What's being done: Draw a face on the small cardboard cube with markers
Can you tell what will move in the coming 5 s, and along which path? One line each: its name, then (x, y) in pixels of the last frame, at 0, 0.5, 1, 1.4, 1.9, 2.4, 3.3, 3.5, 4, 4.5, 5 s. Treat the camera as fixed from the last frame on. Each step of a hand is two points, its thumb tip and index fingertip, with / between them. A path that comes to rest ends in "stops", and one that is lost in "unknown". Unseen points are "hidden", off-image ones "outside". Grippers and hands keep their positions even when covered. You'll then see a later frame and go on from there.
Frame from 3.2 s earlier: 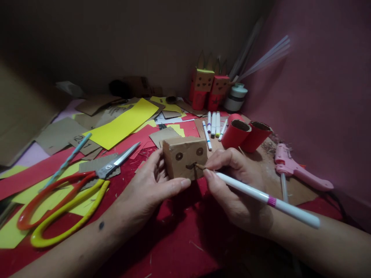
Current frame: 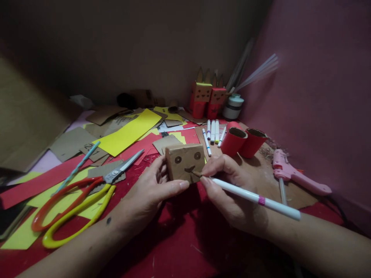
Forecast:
small cardboard cube with a face: (185, 164) (185, 164) (185, 163) (184, 163) (181, 158) (180, 155) (203, 183) stops
white dual-tip marker, brown and pink: (243, 193) (243, 193) (244, 194) (244, 193) (259, 192) (253, 176) (266, 205) (262, 261) (215, 168) (221, 162) (226, 156)
translucent white marker cap: (283, 208) (284, 209) (286, 209) (286, 209) (309, 207) (298, 171) (240, 157) (205, 217) (190, 210) (181, 204) hidden
left hand: (192, 179)/(185, 152) (192, 180)/(185, 152) (193, 179)/(185, 152) (192, 179)/(184, 152) (189, 175)/(179, 146) (183, 170)/(173, 142) (182, 194)/(174, 141) (178, 194)/(199, 169) (181, 189)/(192, 201) (191, 205)/(166, 232) (172, 180)/(171, 173)
right hand: (203, 180)/(207, 181) (202, 183)/(206, 184) (204, 181)/(208, 182) (203, 181)/(208, 182) (214, 180)/(218, 182) (215, 177)/(221, 179) unknown

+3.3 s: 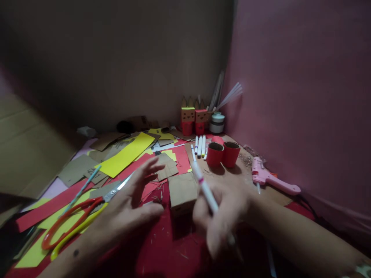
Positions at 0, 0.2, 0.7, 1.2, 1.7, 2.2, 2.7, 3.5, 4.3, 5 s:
small cardboard cube with a face: (183, 194) (183, 194) (183, 194) (183, 194) (183, 194) (188, 190) (175, 177) (179, 181) stops
white dual-tip marker, brown and pink: (212, 202) (205, 240) (187, 180) (193, 175) (199, 170) (206, 158) (222, 187) (211, 203) stops
translucent white marker cap: (197, 171) (170, 215) (165, 213) (162, 211) hidden hidden hidden hidden hidden hidden
left hand: (165, 204)/(159, 161) (160, 204)/(170, 182) (163, 200)/(171, 209) (168, 211)/(150, 235) (162, 195)/(163, 189) (193, 213)/(175, 168) (182, 191)/(175, 168) (181, 199)/(170, 171) stops
right hand: (200, 248)/(220, 235) outside/(230, 271) (178, 200)/(169, 193) unknown

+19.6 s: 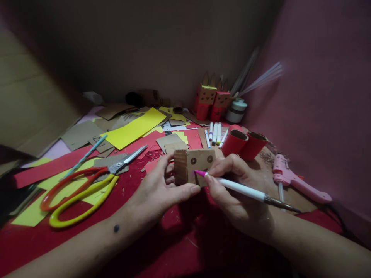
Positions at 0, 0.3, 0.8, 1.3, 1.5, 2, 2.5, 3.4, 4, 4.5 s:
right hand: (208, 175)/(216, 182) (211, 176)/(219, 183) (210, 179)/(218, 185) (209, 176)/(217, 183) (210, 178)/(217, 185) (210, 182)/(219, 186) (207, 180)/(216, 185) (205, 183)/(211, 189) (210, 176)/(219, 183) (209, 176)/(214, 183)

